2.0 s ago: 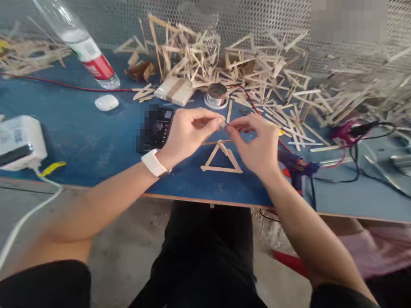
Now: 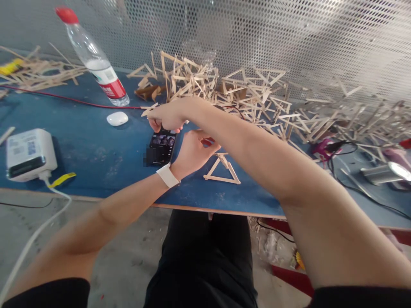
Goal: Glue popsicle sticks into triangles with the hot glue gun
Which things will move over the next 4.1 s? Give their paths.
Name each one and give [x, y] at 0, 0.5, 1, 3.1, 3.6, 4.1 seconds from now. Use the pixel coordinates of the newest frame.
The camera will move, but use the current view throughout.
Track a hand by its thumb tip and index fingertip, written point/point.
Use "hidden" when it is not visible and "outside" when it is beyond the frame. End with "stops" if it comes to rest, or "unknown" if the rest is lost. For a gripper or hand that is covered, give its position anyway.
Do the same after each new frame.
blue hot glue gun: [288, 176] [288, 176] [288, 176] [289, 152] [261, 125] [263, 127]
partly glued popsicle stick triangle: [217, 146] [224, 148] [225, 149] [231, 149] stops
left hand: [224, 141]/[222, 145] [222, 140]/[227, 143] [226, 140]/[227, 141] [233, 142]/[234, 141] stops
right hand: [173, 130]/[159, 133] [178, 125]/[164, 133] [193, 116]/[190, 103] [248, 159]/[261, 160] [225, 147]/[245, 137] [226, 146]/[245, 138]

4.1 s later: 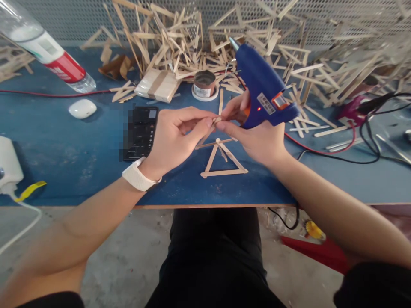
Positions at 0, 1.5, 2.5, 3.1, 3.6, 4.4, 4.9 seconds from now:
left hand: [220, 118]/[222, 122] [219, 126]/[224, 125] [217, 125]/[221, 126] [217, 125]/[221, 125] stops

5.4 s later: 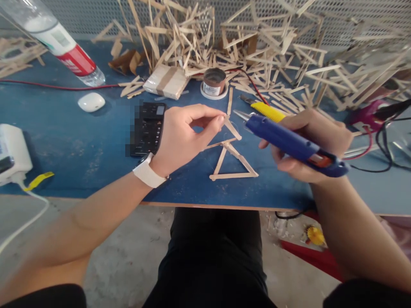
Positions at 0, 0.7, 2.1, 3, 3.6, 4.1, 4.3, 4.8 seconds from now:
blue hot glue gun: [292, 144] [281, 145] [276, 145] stops
right hand: [271, 166]/[269, 141] [252, 157]/[268, 152] [253, 151]/[269, 153] [252, 152]/[271, 155] [249, 155]/[270, 156] [249, 154]/[273, 156] [251, 154]/[272, 157] [250, 154]/[275, 157]

